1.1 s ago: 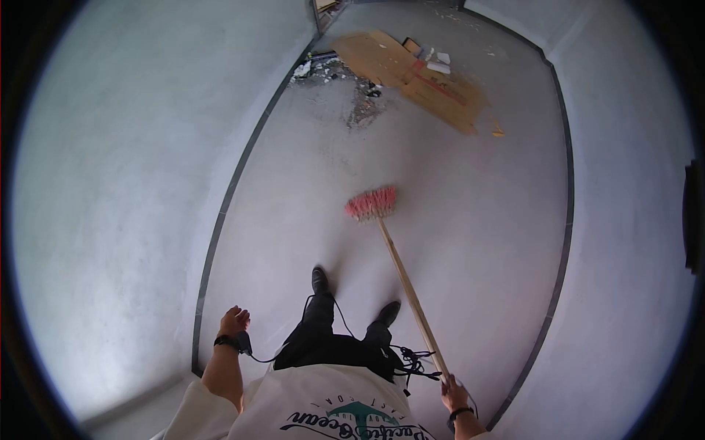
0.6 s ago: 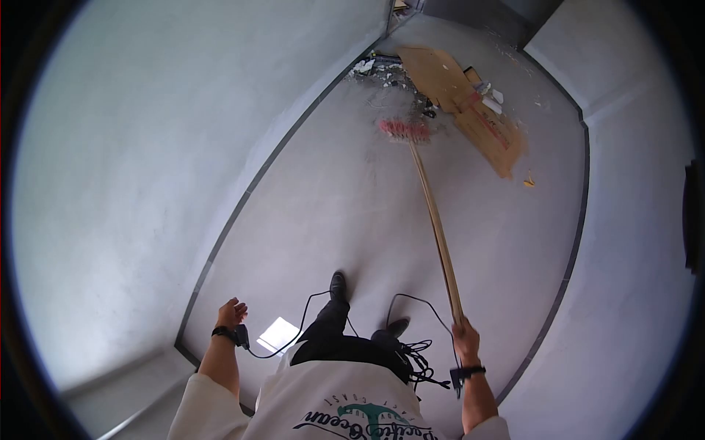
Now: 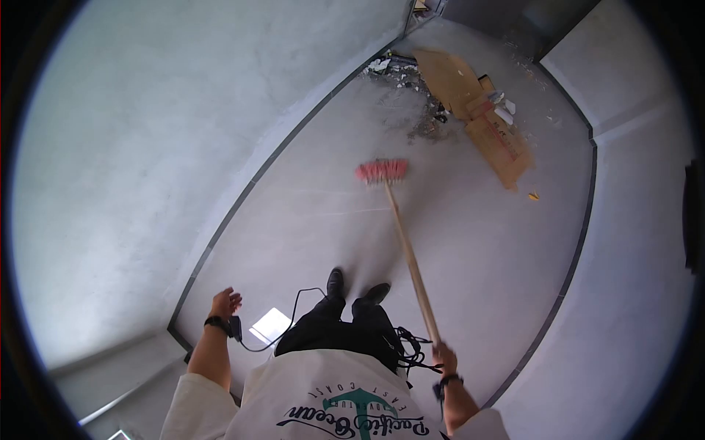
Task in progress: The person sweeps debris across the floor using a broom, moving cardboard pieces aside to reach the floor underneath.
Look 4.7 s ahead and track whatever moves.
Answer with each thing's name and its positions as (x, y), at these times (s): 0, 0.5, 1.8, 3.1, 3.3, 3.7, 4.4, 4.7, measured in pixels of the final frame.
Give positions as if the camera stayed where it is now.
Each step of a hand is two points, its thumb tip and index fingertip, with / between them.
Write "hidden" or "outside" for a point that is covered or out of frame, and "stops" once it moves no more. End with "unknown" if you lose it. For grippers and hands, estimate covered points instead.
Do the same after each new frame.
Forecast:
wooden-handled broom with red bristles: (407, 246) (422, 257) (399, 201) (453, 66) (409, 77) (356, 87) (398, 39) (352, 98)
left hand: (229, 287)/(233, 290) (238, 281)/(241, 284) (417, 212)/(414, 219) (436, 83)/(439, 87) (388, 99)/(391, 106) (347, 112)/(353, 117) (412, 56)/(417, 68) (333, 128)/(337, 136)
right hand: (435, 348)/(440, 346) (431, 394)/(440, 387) (545, 272)/(537, 246) (532, 21)/(527, 26) (480, 23)/(477, 28) (409, 31)/(406, 34) outside (420, 42)/(417, 46)

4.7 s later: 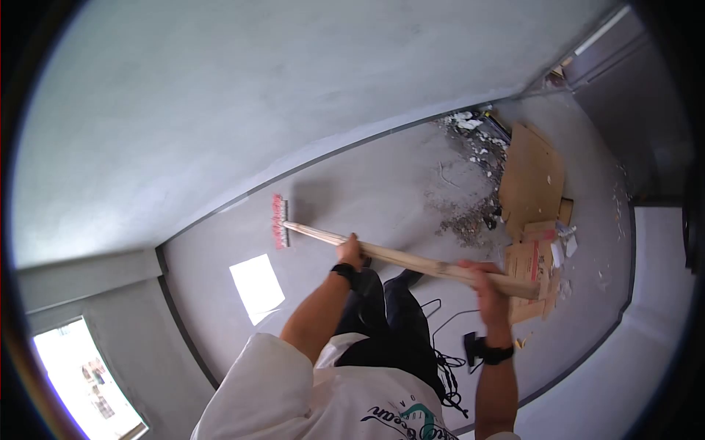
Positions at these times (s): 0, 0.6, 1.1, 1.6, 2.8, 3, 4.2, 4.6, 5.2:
wooden-handled broom with red bristles: (363, 249) (421, 172) (490, 135) (474, 147) (547, 220) (524, 253) (550, 248) (577, 211) (530, 323)
left hand: (345, 234)/(347, 241) (439, 189)/(435, 199) (515, 160)/(508, 173) (482, 177)/(478, 188) (543, 217)/(539, 226) (526, 253)/(522, 263) (511, 274)/(508, 276) (547, 246)/(546, 245) (501, 339)/(497, 340)
right hand: (468, 274)/(461, 274) (557, 226)/(554, 222) (658, 245)/(650, 244) (608, 202)/(605, 199) (640, 336)/(639, 327) (643, 354)/(640, 347) (664, 272)/(652, 291) (670, 269)/(660, 290) outside

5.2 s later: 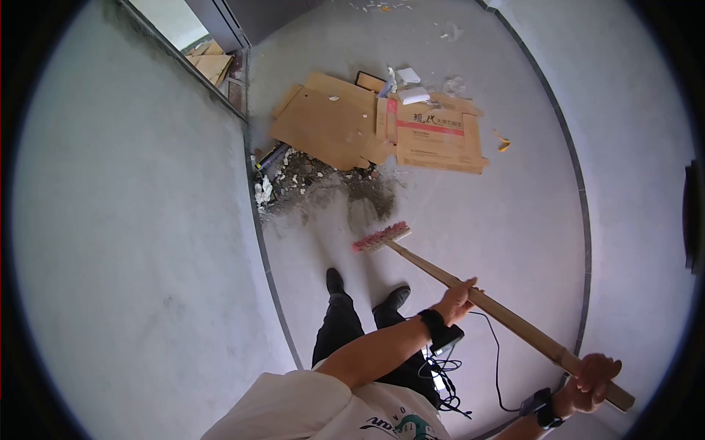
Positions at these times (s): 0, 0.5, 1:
wooden-handled broom with red bristles: (457, 286) (457, 291) (406, 206)
left hand: (474, 279)/(474, 284) (479, 308)/(478, 311) (413, 219)/(413, 223)
right hand: (601, 384)/(599, 380) (542, 389)/(537, 383) (480, 303)/(478, 304)

